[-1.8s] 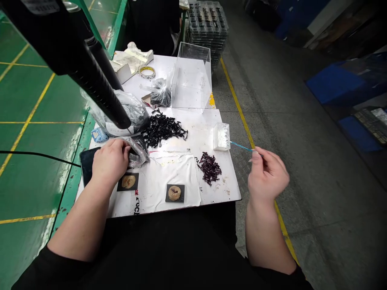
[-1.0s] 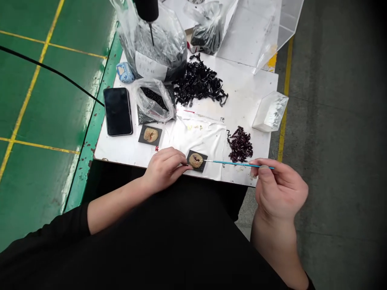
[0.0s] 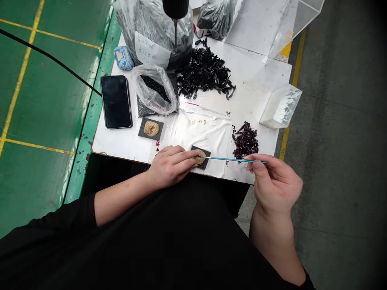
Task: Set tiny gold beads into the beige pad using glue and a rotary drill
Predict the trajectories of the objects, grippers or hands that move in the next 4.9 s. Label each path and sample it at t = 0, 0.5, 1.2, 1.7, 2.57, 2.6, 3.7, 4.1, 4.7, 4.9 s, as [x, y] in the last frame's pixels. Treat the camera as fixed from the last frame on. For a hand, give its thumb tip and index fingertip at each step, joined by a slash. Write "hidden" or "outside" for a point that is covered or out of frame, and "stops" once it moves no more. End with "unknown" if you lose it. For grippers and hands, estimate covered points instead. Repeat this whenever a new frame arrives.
thin blue glue brush: [237, 160] [252, 162] [301, 124] [292, 133] stops
small black plastic piece: hidden hidden hidden hidden [223, 123] [221, 127] [202, 159] stops
right hand: [253, 160]/[252, 156] [275, 163]/[276, 160] [319, 133]/[317, 127] [255, 122]/[252, 115] [227, 127]/[223, 122] [227, 131]/[223, 126] [207, 158]/[201, 159] [207, 159]/[202, 158] [224, 131]/[221, 134] [223, 132]/[222, 135]

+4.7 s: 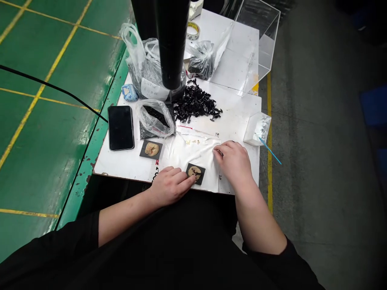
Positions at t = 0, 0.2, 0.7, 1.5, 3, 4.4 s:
black electric rotary drill: [172, 28] [172, 28] [172, 28] [172, 28] [172, 28] [290, 189]
left hand: [191, 181]/[196, 178] [192, 181]/[195, 177] [190, 181]/[193, 177] [191, 181]/[193, 177] [192, 182]/[194, 177] [190, 183]/[188, 180]
right hand: [215, 150]/[213, 152] [215, 150]/[214, 152] [216, 151]/[215, 153] [217, 150]/[216, 153] [204, 178]/[198, 176] [295, 241]/[241, 175]

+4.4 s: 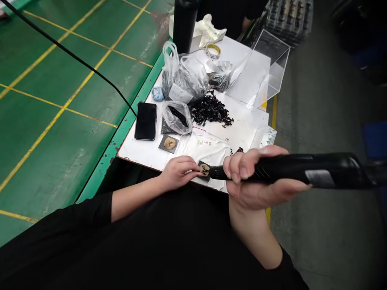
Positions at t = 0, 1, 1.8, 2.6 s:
black electric rotary drill: [293, 171] [249, 166] [233, 168] [214, 164]
left hand: [203, 174]/[200, 172] [204, 178]/[205, 168] [207, 181]/[206, 173] [203, 174]/[203, 176]
right hand: [296, 182]/[258, 156] [265, 184]/[246, 159] [246, 183]/[239, 160] [231, 181]/[226, 166]

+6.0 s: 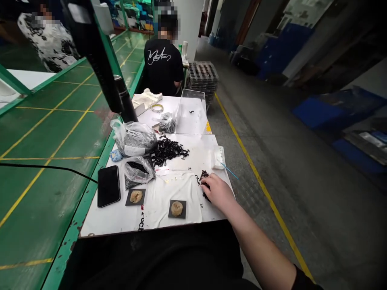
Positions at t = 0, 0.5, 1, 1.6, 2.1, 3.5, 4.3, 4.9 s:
small dark red plastic piece: hidden [194, 183] [180, 201] [178, 207] [177, 208] [178, 204] stops
right hand: [202, 185]/[200, 183] [196, 184]/[195, 186] [181, 201]/[179, 203] [179, 210]/[175, 206] [180, 213]/[175, 207] [186, 243]/[190, 242] [205, 215]/[213, 227] [233, 170]/[236, 167]

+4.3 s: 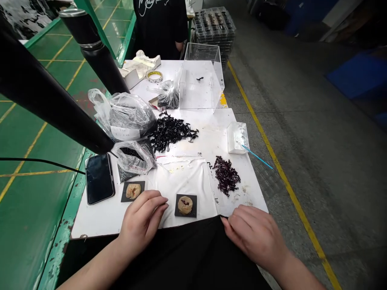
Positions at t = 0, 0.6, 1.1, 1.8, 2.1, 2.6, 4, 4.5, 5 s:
thin blue glue brush: [257, 157] [260, 152] [264, 149] [264, 148] [261, 150] [272, 175] [219, 207] [223, 209] [257, 192]
right hand: [223, 220]/[236, 238] [262, 157]/[265, 151] [270, 153]/[269, 149] [270, 154]/[269, 149] [269, 154]/[268, 150] [288, 177]/[295, 175] [228, 209]/[229, 206] [231, 211]/[233, 209] [270, 197]/[278, 198]

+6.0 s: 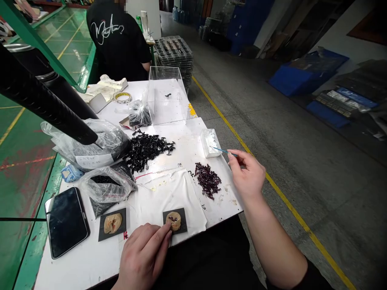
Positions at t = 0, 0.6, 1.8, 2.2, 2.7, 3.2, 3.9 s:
left hand: [164, 233]/[173, 224] [165, 237]/[172, 229] [167, 242]/[168, 234] [170, 240]/[171, 234] [172, 237]/[173, 230] stops
right hand: [230, 155]/[229, 151] [193, 185]/[189, 182] [186, 218]/[176, 219] [182, 222]/[176, 223] [183, 222]/[176, 223] [172, 186]/[169, 187] [170, 184]/[172, 187]

